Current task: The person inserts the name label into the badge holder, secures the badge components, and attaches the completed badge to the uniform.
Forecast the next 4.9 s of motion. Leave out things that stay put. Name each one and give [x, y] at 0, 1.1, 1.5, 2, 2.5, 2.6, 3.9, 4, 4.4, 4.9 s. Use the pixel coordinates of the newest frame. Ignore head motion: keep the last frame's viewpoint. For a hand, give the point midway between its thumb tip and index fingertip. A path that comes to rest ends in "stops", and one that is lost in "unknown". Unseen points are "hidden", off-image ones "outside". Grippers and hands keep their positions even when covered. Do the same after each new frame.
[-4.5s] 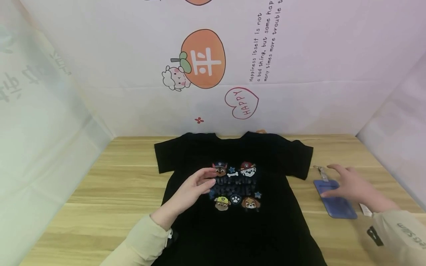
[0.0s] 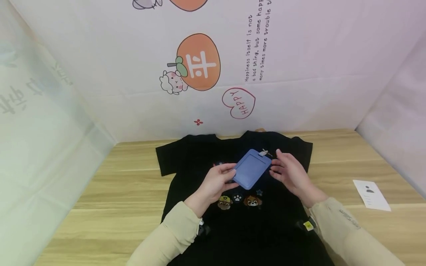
blue plastic badge holder: [251, 169] [235, 188] [233, 186] [230, 181] [235, 182] [235, 184] [233, 186] [233, 186] [233, 186] [233, 190]
metal badge clip with clear strap: [266, 154] [258, 172] [255, 171] [246, 168] [237, 172] [236, 172] [232, 174] [231, 173] [231, 174] [231, 177]
left hand: [241, 168] [225, 183] [224, 180] [227, 172] [232, 171] [233, 171] [236, 173] [235, 172] [236, 173] [236, 178]
right hand: [280, 153] [266, 164] [264, 167] [256, 165] [245, 168] [244, 169] [238, 175] [237, 174] [238, 175] [239, 178]

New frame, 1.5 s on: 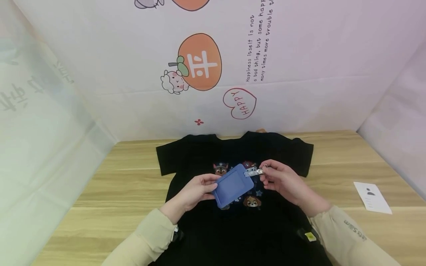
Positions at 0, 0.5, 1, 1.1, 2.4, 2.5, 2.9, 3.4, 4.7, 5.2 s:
metal badge clip with clear strap: [255, 172] [246, 169] [237, 172] [236, 172] [232, 174] stops
left hand: [224, 181] [227, 172] [232, 172] [233, 172] [236, 173] [236, 173] [236, 173] [236, 179] [234, 176] [233, 180]
right hand: [265, 168] [256, 165] [245, 168] [244, 169] [238, 175] [237, 175] [238, 176] [239, 179] [239, 177] [235, 180]

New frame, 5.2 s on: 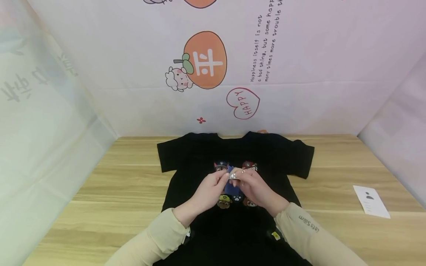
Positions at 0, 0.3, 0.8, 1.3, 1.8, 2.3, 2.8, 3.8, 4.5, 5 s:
blue plastic badge holder: [232, 185] [231, 186] [230, 183] [232, 181] [233, 177] [234, 171] [229, 172] [228, 185] [227, 190] [223, 190]
metal badge clip with clear strap: [233, 176] [231, 175] [230, 174] [234, 171] [239, 171] [242, 168] [241, 167] [246, 167] [245, 172] [248, 173]
left hand: [236, 179] [234, 179] [232, 175] [236, 172] [238, 175] [239, 170] [235, 167] [230, 178] [229, 183] [225, 183]
right hand: [238, 179] [237, 178] [241, 176] [246, 171] [252, 170] [256, 169] [255, 169] [257, 165] stops

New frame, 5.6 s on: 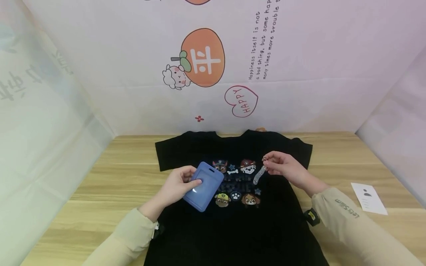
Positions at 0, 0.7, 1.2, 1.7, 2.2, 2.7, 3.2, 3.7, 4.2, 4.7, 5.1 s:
blue plastic badge holder: [203, 186] [203, 186] [202, 187] [204, 188] [204, 188] [205, 187] [206, 187] [207, 187] [211, 188] [219, 190] [224, 193]
metal badge clip with clear strap: [260, 174] [254, 182] [252, 181] stops
left hand: [206, 179] [205, 178] [204, 179] [205, 180] [206, 180] [208, 179] [208, 179] [209, 179] [213, 180] [222, 178] [227, 181]
right hand: [268, 162] [256, 172] [253, 173] [252, 172] [250, 173] [250, 174] [251, 171] [255, 163] [254, 164] [253, 170] [248, 180]

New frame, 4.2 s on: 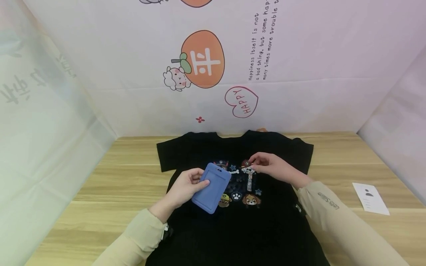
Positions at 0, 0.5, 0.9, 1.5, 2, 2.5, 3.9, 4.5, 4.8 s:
blue plastic badge holder: [212, 188] [219, 190] [225, 193] [227, 197] [228, 194] [230, 184] [236, 181] [237, 185] [237, 186]
left hand: [214, 180] [223, 178] [228, 181] [233, 186] [224, 178] [217, 169] [229, 175] [230, 177] [232, 178]
right hand: [255, 165] [253, 170] [248, 180] [244, 190] [248, 185] [248, 174] [255, 172] [258, 177] [258, 178]

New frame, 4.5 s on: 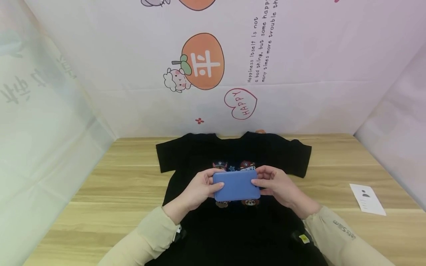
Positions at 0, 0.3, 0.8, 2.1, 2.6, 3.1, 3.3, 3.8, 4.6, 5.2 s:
right hand: [257, 178] [257, 178] [255, 179] [254, 180] [258, 179] [258, 179] [258, 179] [263, 178] [266, 178] [270, 177]

